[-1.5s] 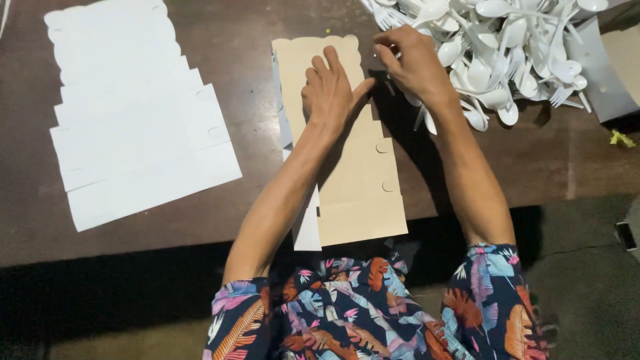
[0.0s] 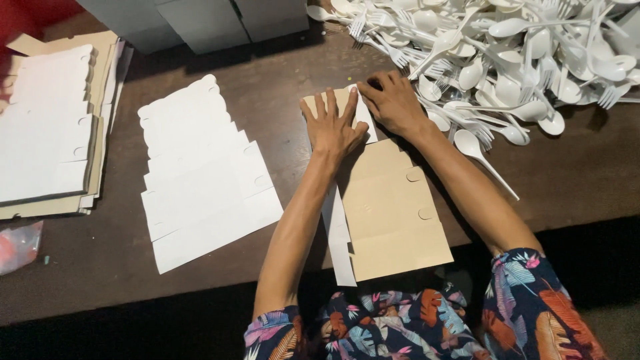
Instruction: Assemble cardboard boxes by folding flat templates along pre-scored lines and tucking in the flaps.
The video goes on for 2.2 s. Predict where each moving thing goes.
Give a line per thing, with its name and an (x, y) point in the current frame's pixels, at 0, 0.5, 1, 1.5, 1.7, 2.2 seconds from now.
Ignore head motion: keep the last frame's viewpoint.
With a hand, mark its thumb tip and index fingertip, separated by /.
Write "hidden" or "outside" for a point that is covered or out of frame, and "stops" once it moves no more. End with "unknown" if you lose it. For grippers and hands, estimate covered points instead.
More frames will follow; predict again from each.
tan cardboard box template: (372, 185) (373, 186) (365, 182) (364, 182) (367, 181) (357, 187)
left hand: (363, 121)/(354, 92) (361, 117)/(355, 93) (363, 119)/(354, 92) (360, 117)/(351, 90) (360, 118)/(351, 91) (395, 203)/(383, 154)
right hand: (364, 97)/(356, 85) (372, 143)/(369, 123) (358, 102)/(357, 78) (373, 161)/(363, 136) (381, 169)/(366, 153) (397, 170)/(400, 153)

